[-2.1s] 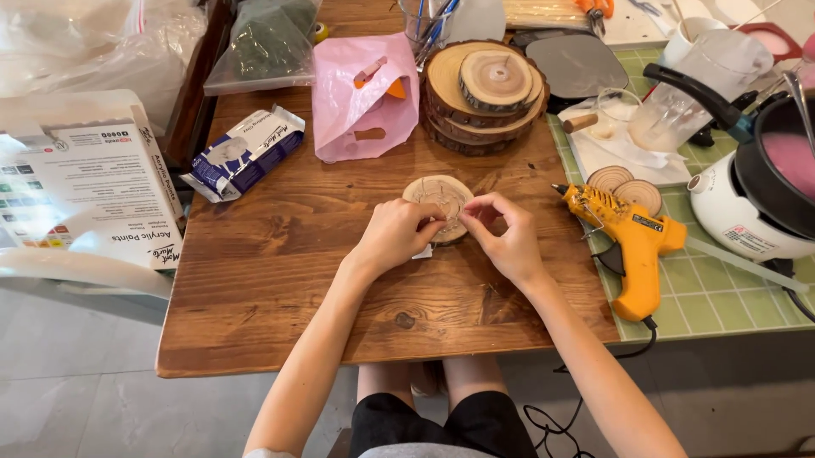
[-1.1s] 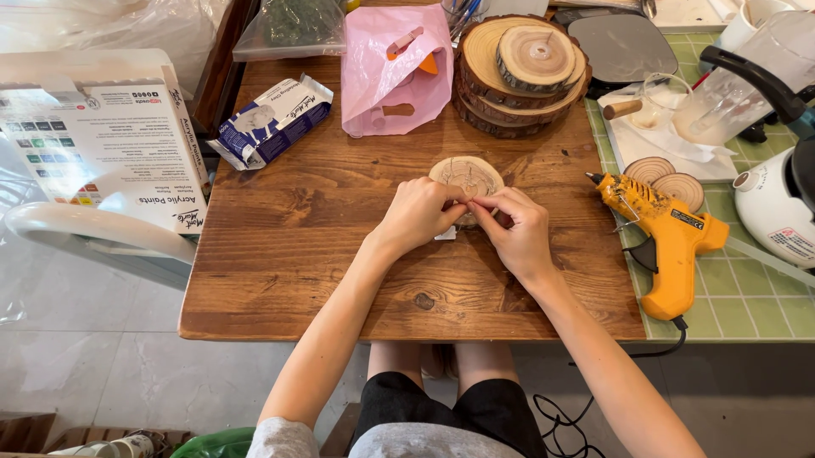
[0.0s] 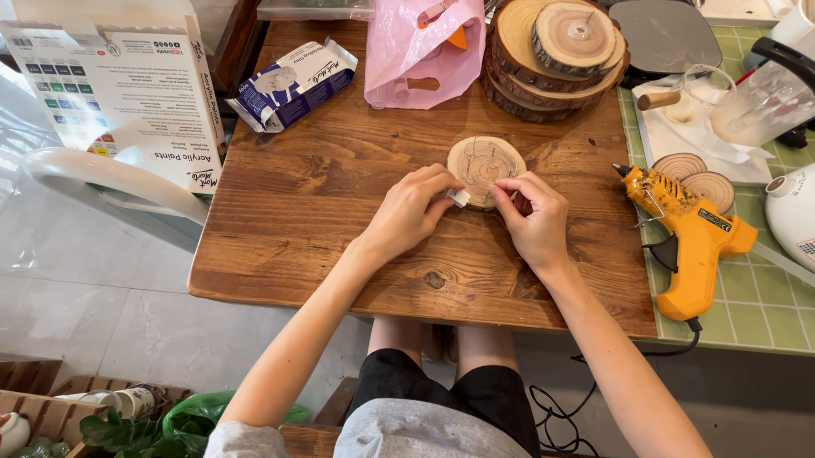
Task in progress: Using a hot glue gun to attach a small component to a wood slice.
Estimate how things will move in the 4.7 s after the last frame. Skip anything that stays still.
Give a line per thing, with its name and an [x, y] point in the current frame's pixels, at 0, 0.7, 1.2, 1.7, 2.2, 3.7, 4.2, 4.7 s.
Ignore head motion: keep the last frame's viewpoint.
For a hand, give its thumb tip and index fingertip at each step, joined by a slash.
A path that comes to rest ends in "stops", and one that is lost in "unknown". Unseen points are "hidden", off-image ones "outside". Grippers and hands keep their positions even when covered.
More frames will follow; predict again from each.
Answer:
left hand: [452, 200]/[459, 187] [454, 197]/[461, 183] [456, 199]/[463, 182] [467, 203]/[465, 184] [467, 200]/[467, 182] [467, 201]/[458, 170] [468, 201]/[461, 186] [472, 202]/[461, 189]

